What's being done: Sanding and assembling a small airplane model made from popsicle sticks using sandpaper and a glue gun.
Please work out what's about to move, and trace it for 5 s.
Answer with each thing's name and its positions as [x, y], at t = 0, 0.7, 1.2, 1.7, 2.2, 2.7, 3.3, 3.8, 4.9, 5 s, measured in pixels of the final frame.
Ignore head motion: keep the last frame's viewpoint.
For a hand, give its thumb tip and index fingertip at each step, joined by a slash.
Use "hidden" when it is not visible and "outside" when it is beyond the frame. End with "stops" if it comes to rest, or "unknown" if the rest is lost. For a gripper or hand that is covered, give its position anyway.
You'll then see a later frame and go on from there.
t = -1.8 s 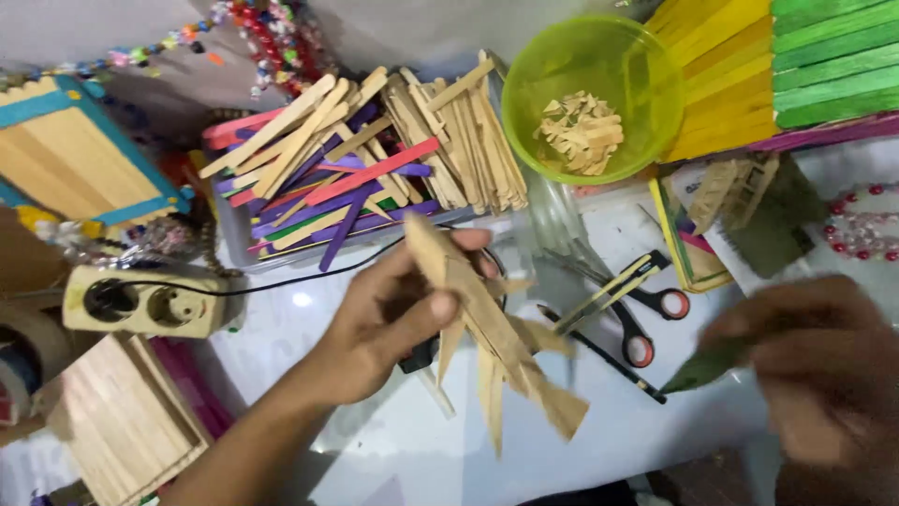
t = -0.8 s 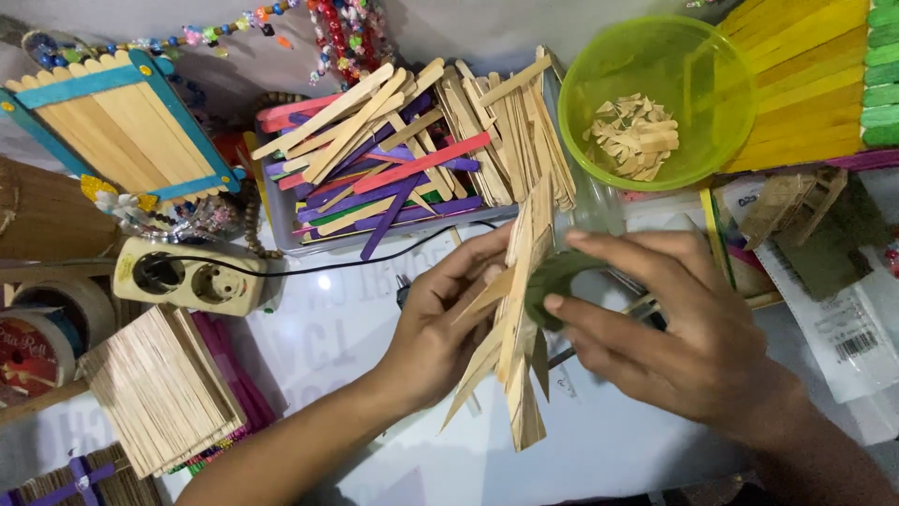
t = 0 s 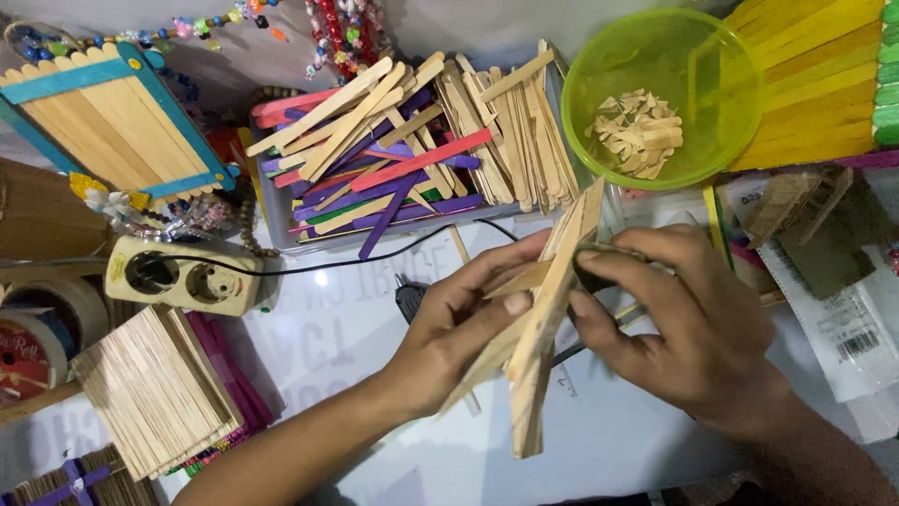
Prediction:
popsicle stick airplane model: [542, 315] [530, 318] [523, 310] [524, 306] [529, 302] [522, 298] [514, 296] [508, 284] [513, 286] [524, 287]
dark green sandpaper piece: [590, 270] [534, 346] [523, 343] [544, 298] [567, 275] [532, 315] [539, 282] [522, 298] [543, 284] [565, 254]
left hand: [523, 301]/[546, 241] [518, 303]/[547, 257] [511, 296]/[538, 250] [508, 287]/[529, 239] [508, 292]/[526, 237] [503, 289]/[520, 233] [501, 288]/[521, 234] [492, 274]/[513, 220] [495, 285]/[496, 223] [509, 296]/[507, 235]
right hand: [583, 290]/[588, 257] [587, 370]/[544, 331] [571, 344]/[555, 331] [572, 331]/[548, 302] [575, 299]/[548, 288] [555, 310]/[534, 299] [554, 304]/[551, 274] [558, 313]/[527, 285] [537, 289]/[551, 280] [559, 260]/[569, 247]

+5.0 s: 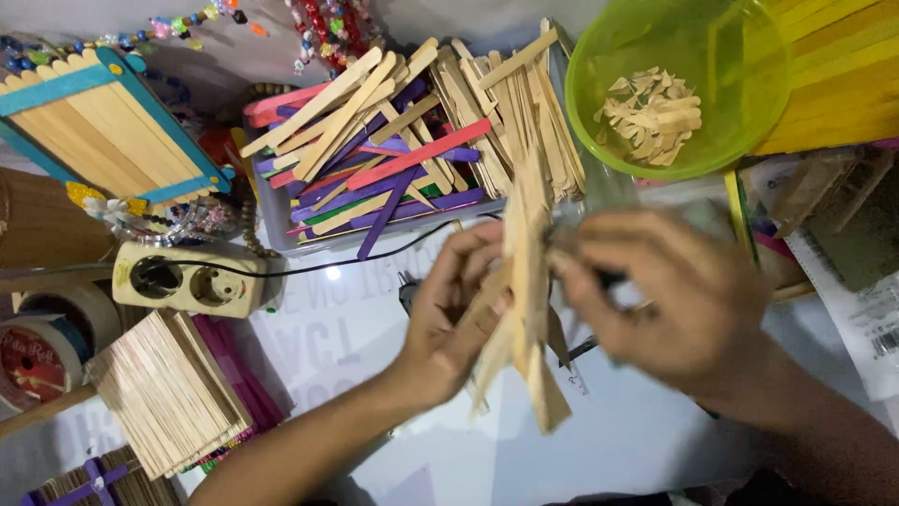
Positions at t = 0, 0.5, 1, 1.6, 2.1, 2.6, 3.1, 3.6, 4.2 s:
popsicle stick airplane model: [527, 288] [539, 310] [536, 315] [540, 327] [534, 347] [526, 346] [528, 352] [537, 351] [565, 390]
dark green sandpaper piece: [569, 253] [771, 192] [581, 320] [602, 312] [588, 295] [591, 301] [613, 276] [774, 238] [780, 191]
left hand: [510, 299]/[509, 233] [511, 307]/[535, 251] [516, 304]/[545, 249] [530, 336]/[558, 283] [530, 346]/[567, 311] [521, 341]/[565, 310] [521, 353]/[568, 315] [526, 367]/[548, 317] [546, 412]/[577, 352]
right hand: [562, 261]/[574, 246] [743, 210]/[750, 232] [602, 328]/[577, 302] [585, 318]/[548, 307] [620, 307]/[572, 292] [614, 318]/[570, 308] [600, 328]/[583, 305] [789, 249]/[690, 259] [663, 294]/[681, 247]

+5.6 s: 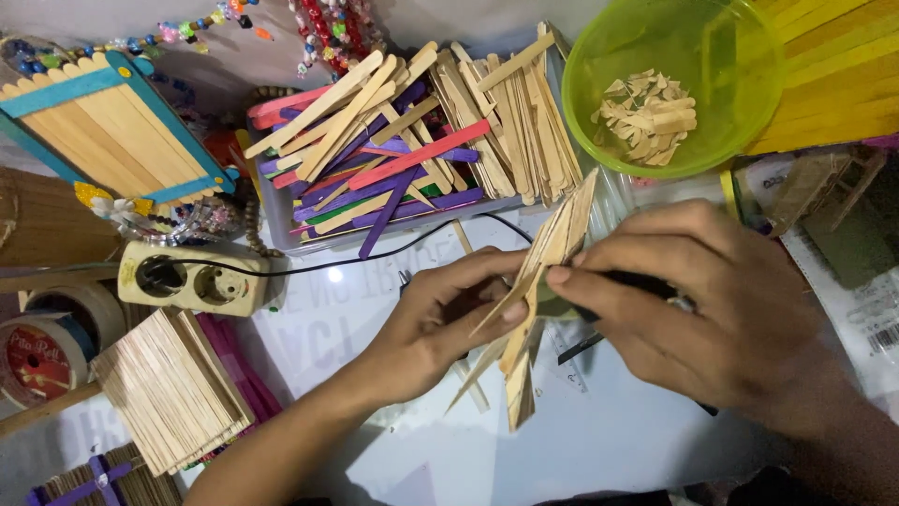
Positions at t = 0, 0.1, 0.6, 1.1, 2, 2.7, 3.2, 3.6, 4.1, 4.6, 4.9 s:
popsicle stick airplane model: [537, 295] [529, 292] [531, 297] [529, 296] [535, 309] [536, 326] [537, 329] [538, 328] [535, 342] [542, 328] [546, 347]
dark green sandpaper piece: [576, 292] [551, 323] [551, 336] [544, 351] [569, 299] [595, 270] [573, 321] [566, 338] [595, 300] [670, 260] [680, 220]
left hand: [526, 312]/[549, 262] [518, 308]/[541, 255] [517, 316]/[537, 268] [514, 303]/[538, 266] [521, 308]/[546, 275] [525, 328]/[550, 302] [520, 327]/[547, 299] [520, 325]/[550, 294] [522, 337]/[547, 310] [518, 334]/[547, 286] [527, 348]/[558, 307]
right hand: [582, 289]/[555, 267] [559, 309]/[538, 295] [534, 315]/[531, 299] [545, 329]/[523, 316] [572, 321]/[540, 304] [564, 296]/[568, 293] [570, 354]/[537, 343] [559, 373]/[531, 349] [642, 355]/[607, 318] [529, 402]/[592, 215] [545, 375]/[583, 233]

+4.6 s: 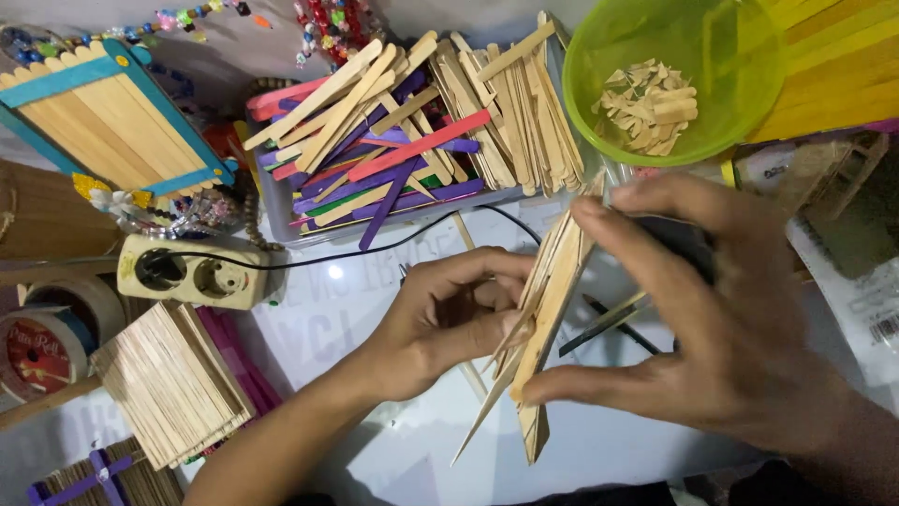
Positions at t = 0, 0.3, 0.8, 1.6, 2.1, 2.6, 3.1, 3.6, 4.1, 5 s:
popsicle stick airplane model: [545, 316] [550, 335] [553, 348] [533, 322] [535, 322] [536, 318] [525, 319] [536, 328] [532, 334] [526, 329]
dark green sandpaper piece: [674, 246] [685, 205] [824, 188] [566, 312] [571, 313] [586, 287] [570, 319] [593, 293] [575, 317] [582, 310]
left hand: [522, 322]/[550, 275] [531, 336]/[561, 296] [529, 356]/[566, 309] [544, 347]/[559, 240] [553, 351]/[563, 230] [547, 351]/[562, 236] [545, 348]/[562, 238] [548, 354]/[565, 245] [550, 362]/[569, 255] [535, 362]/[557, 251]
right hand: [532, 391]/[596, 201] [549, 364]/[587, 220] [799, 183]/[733, 185] [603, 300]/[568, 280] [594, 284]/[575, 272] [625, 291]/[579, 270] [609, 269]/[575, 270] [609, 259]/[573, 269] [612, 280]/[626, 273] [593, 306]/[576, 290]

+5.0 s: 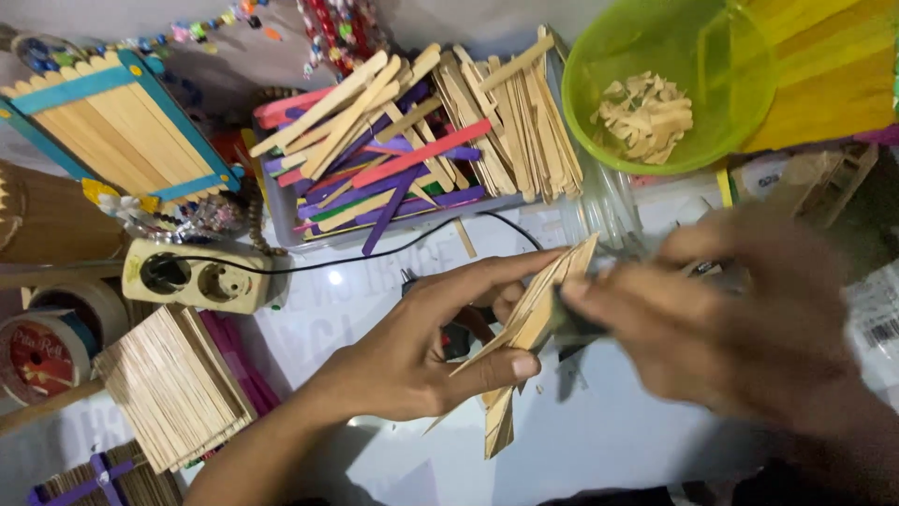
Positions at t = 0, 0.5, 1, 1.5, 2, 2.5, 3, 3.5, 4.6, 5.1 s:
popsicle stick airplane model: [524, 333] [525, 340] [523, 336] [534, 320] [535, 347] [519, 348] [515, 368] [515, 372] [501, 352] [505, 364]
dark green sandpaper piece: [579, 315] [582, 305] [591, 298] [668, 220] [632, 249] [595, 250] [583, 306] [563, 322] [549, 347] [542, 341]
left hand: [533, 365]/[554, 257] [537, 365]/[562, 263] [539, 358]/[558, 265] [532, 347]/[554, 267] [532, 370]/[558, 272] [529, 331]/[539, 288] [522, 328]/[540, 262] [531, 335]/[547, 270] [501, 303]/[529, 253] [509, 312]/[536, 261]
right hand: [590, 311]/[573, 295] [610, 280]/[583, 272] [626, 288]/[587, 265] [686, 207]/[648, 206] [599, 306]/[583, 222] [600, 268]/[567, 236] [574, 298]/[544, 280] [576, 279]/[546, 275] [572, 331]/[533, 312] [552, 304]/[539, 289]

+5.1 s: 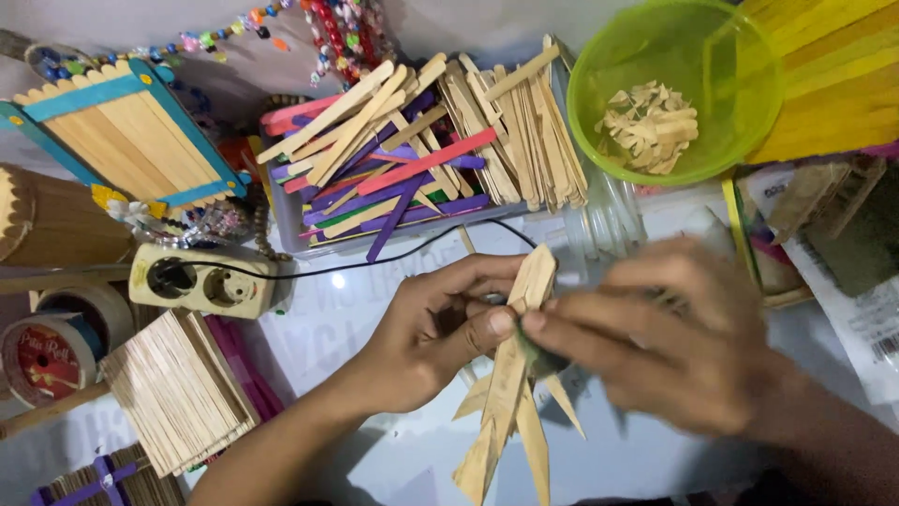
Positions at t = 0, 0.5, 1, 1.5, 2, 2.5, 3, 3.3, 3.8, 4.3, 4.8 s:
popsicle stick airplane model: [508, 371] [510, 378] [508, 382] [473, 350] [489, 356] [493, 367] [497, 365] [502, 367] [502, 370] [490, 377] [487, 378]
dark green sandpaper piece: [545, 349] [568, 312] [553, 353] [643, 235] [593, 285] [540, 313] [532, 320] [551, 300] [538, 340] [595, 358] [602, 341]
left hand: [513, 319]/[540, 268] [513, 321]/[548, 274] [519, 333]/[549, 288] [477, 299]/[507, 254] [515, 301]/[536, 269] [518, 319]/[535, 277] [519, 325]/[539, 270] [517, 329]/[531, 274] [525, 345]/[535, 285] [531, 368]/[556, 304] [520, 365]/[543, 309]
right hand: [555, 311]/[543, 297] [555, 316]/[552, 293] [601, 299]/[561, 296] [630, 237]/[649, 192] [572, 285]/[595, 241] [580, 300]/[540, 295] [566, 289]/[546, 288] [565, 296]/[544, 294] [562, 310]/[546, 302] [577, 352]/[582, 339] [585, 332]/[583, 326]

